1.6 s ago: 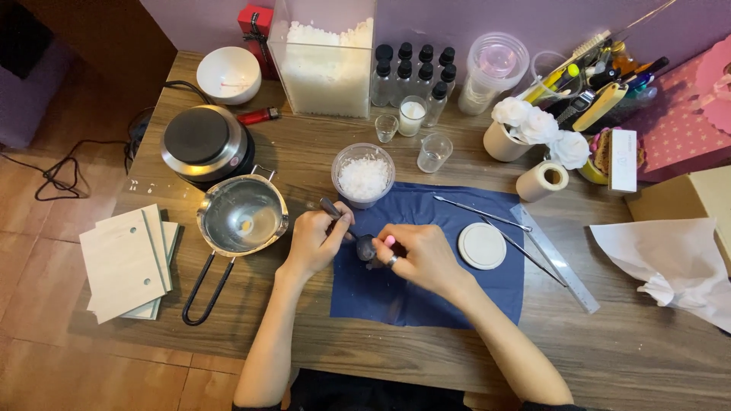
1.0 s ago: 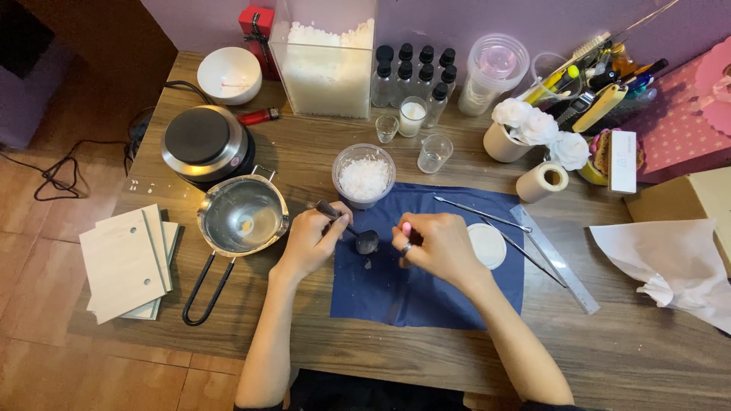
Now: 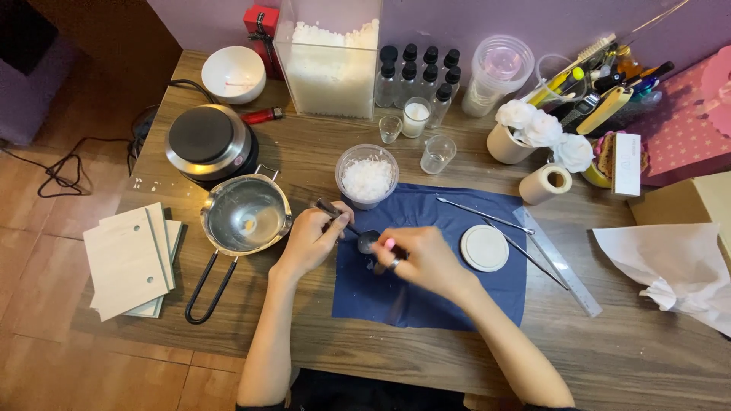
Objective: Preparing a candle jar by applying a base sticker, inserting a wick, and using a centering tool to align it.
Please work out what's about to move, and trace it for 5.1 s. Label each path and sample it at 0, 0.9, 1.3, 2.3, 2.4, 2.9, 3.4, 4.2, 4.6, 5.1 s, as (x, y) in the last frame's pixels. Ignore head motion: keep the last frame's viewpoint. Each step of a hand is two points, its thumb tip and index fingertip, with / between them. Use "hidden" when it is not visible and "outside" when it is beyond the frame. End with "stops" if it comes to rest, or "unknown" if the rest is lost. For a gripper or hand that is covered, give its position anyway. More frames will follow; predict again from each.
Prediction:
metal spoon: (349, 228) (346, 226) (332, 213) (316, 208) (320, 204) (319, 204) (320, 197) (358, 229) (364, 234) (338, 249)
pink-handled brush: (386, 247) (396, 231) (423, 209) (399, 197) (397, 193) (411, 175) (405, 186) (420, 230) (443, 197) (370, 244)
left hand: (349, 212)/(356, 218) (343, 209)/(350, 221) (311, 197)/(323, 203) (316, 212)/(328, 203) (318, 211)/(330, 203) (316, 212)/(329, 205) (312, 208)/(323, 201) (355, 213)/(360, 223) (345, 214)/(372, 224) (308, 258)/(330, 240)
right hand: (372, 246)/(379, 257) (385, 228)/(387, 232) (438, 206)/(428, 204) (404, 206)/(395, 194) (407, 205)/(399, 191) (418, 187)/(409, 174) (405, 188)/(399, 179) (414, 214)/(423, 222) (434, 183)/(437, 186) (353, 260)/(358, 257)

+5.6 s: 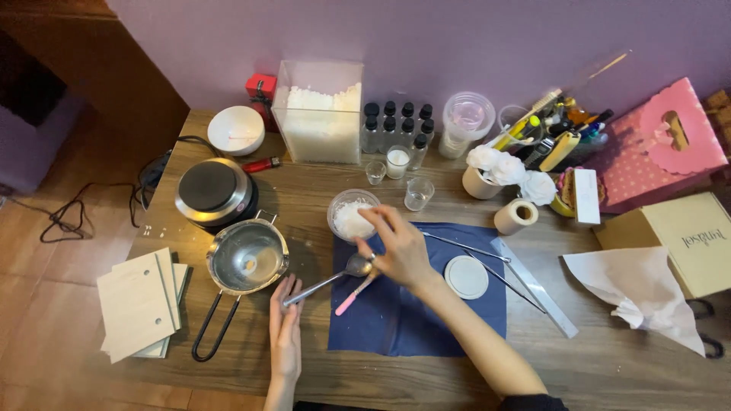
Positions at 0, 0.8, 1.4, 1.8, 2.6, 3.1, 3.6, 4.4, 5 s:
metal spoon: (327, 282) (338, 280) (338, 280) (338, 280) (318, 278) (305, 290) stops
pink-handled brush: (356, 292) (356, 292) (356, 292) (356, 292) (329, 278) (311, 295) stops
plastic cup of wax shavings: (353, 216) (337, 174) (338, 176) stops
small glass candle jar: (396, 162) (396, 162) (396, 162) (396, 164) (404, 184) (378, 271) (371, 268) stops
left hand: (292, 303)/(286, 277) (329, 319)/(318, 291) (323, 312)/(307, 287) (354, 314)/(347, 293) (329, 283)/(323, 281) (374, 291)/(372, 252) (376, 286)/(371, 251) (366, 252)/(371, 252) (371, 255)/(371, 242)
right hand: (357, 237)/(363, 212) (324, 195)/(340, 145) (328, 214)/(333, 148) (401, 167)/(397, 141) (392, 194)/(408, 164) (371, 288)/(379, 262) (388, 277)/(388, 270) (372, 247)/(375, 253) (373, 250)/(372, 250)

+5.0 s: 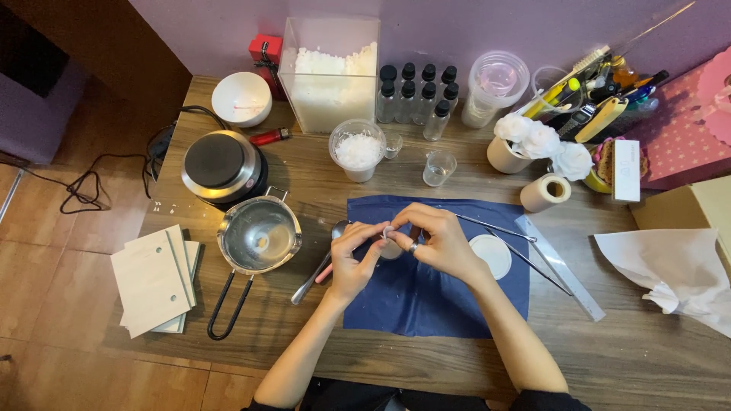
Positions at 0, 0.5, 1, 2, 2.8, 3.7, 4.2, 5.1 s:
small glass candle jar: (389, 245) (391, 246) (390, 246) (390, 247) (393, 247) (411, 250) (405, 248) (388, 248)
left hand: (389, 238)/(389, 223) (396, 247)/(391, 229) (388, 239)/(387, 229) (384, 236)/(386, 231) (386, 234)/(386, 225) (404, 244)/(413, 239) (404, 246)/(412, 242) (400, 262)/(396, 224)
right hand: (392, 232)/(390, 232) (391, 241)/(390, 241) (394, 239)/(393, 236) (396, 230)/(391, 227) (392, 240)/(389, 230) (568, 147)/(582, 139) (546, 147)/(552, 139) (468, 225)/(471, 215)

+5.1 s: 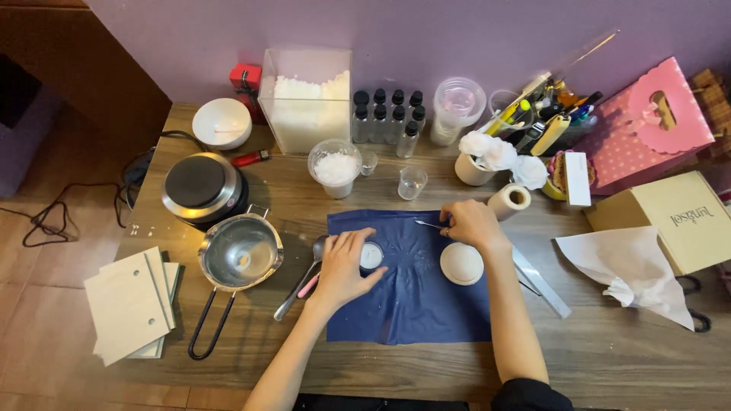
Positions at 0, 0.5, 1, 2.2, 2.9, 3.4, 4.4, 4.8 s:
small glass candle jar: (369, 257) (370, 256) (362, 249) (352, 254) (352, 261) (347, 258) (344, 252) (344, 251)
thin metal spatula tool: (457, 232) (458, 230) (457, 225) (413, 251) (413, 259) (401, 265) (387, 259) (384, 261)
left hand: (381, 270)/(375, 234) (387, 268)/(374, 233) (388, 260)/(358, 225) (369, 242)/(352, 238) (370, 245)/(350, 242) (367, 242)/(344, 242) (364, 251)/(337, 229) (367, 251)/(337, 227)
right hand: (443, 234)/(446, 224) (446, 226)/(448, 223) (454, 225)/(455, 224) (415, 256)/(418, 258) (428, 265)/(407, 259) (418, 279)/(398, 261) (412, 278)/(379, 251) (406, 275)/(375, 252)

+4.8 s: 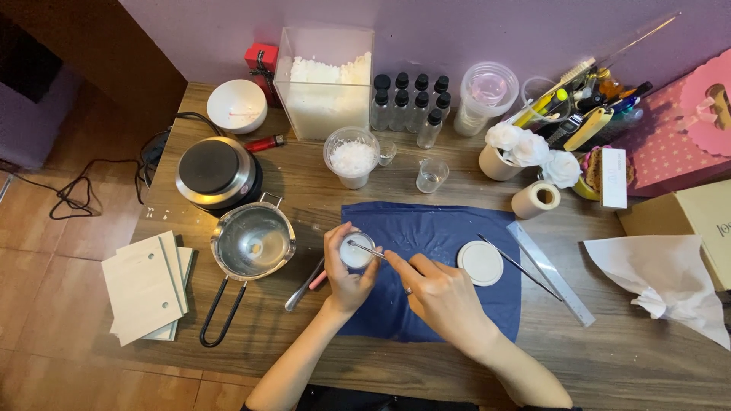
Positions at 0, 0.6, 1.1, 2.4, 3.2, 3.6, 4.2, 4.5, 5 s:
small glass candle jar: (356, 251) (355, 246) (365, 253) (385, 251) stops
thin metal spatula tool: (397, 263) (410, 253) (420, 249) (421, 259) (404, 229) (400, 234) (391, 236) (390, 241) (417, 237)
small white wax strip: hidden hidden hidden (363, 248) (376, 238) (376, 238) (376, 241) (367, 217) (352, 175)
left hand: (380, 251)/(350, 226) (375, 245)/(353, 228) (388, 251)/(371, 238) (345, 243)/(369, 213) (371, 234)/(371, 232) (367, 233)/(378, 230) (368, 236)/(384, 245) (374, 239)/(388, 240) (349, 213)/(356, 221)
right hand: (420, 279)/(389, 253) (416, 257)/(402, 244) (428, 252)/(414, 241) (434, 256)/(416, 252) (392, 245)/(399, 231) (386, 248)/(386, 238) (379, 250)/(376, 232) (382, 246)/(378, 236) (405, 238)/(401, 222)

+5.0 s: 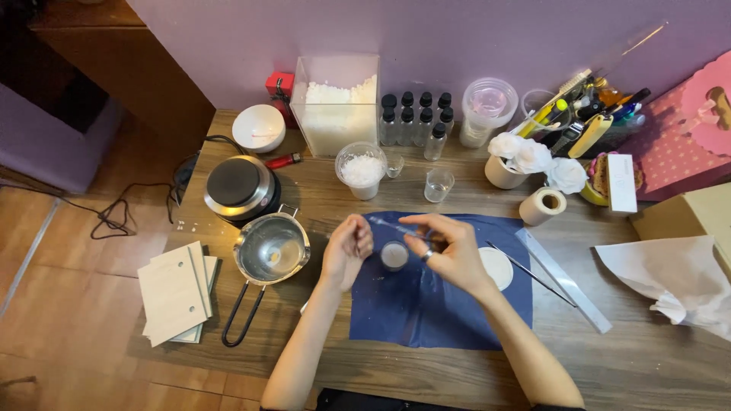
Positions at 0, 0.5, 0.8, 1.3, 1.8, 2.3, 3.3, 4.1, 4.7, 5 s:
small glass candle jar: (394, 256) (394, 256) (394, 256) (394, 256) (385, 253) (366, 273) (371, 280) (372, 279) (366, 277) (365, 276)
thin metal spatula tool: (417, 235) (442, 229) (442, 227) (446, 224) (447, 221) (435, 220) (431, 226) (419, 272) (415, 271) (413, 268)
small white wax strip: (358, 183) (344, 144) hidden hidden hidden hidden hidden hidden hidden hidden
left hand: (356, 219)/(363, 226) (332, 139)/(350, 137) (329, 136)/(350, 138) (338, 173)/(351, 165) (407, 264)/(387, 222) (387, 260)/(370, 265) (397, 271)/(365, 269) (395, 269)/(367, 266) (391, 268)/(364, 262) (394, 269)/(362, 261)
right hand: (406, 237)/(401, 222) (430, 228)/(427, 219) (433, 228)/(429, 219) (438, 228)/(433, 220) (435, 223)/(430, 219) (427, 220)/(418, 221) (420, 222)/(412, 224) (414, 271)/(409, 271) (410, 273)/(403, 271) (407, 268)/(400, 266)

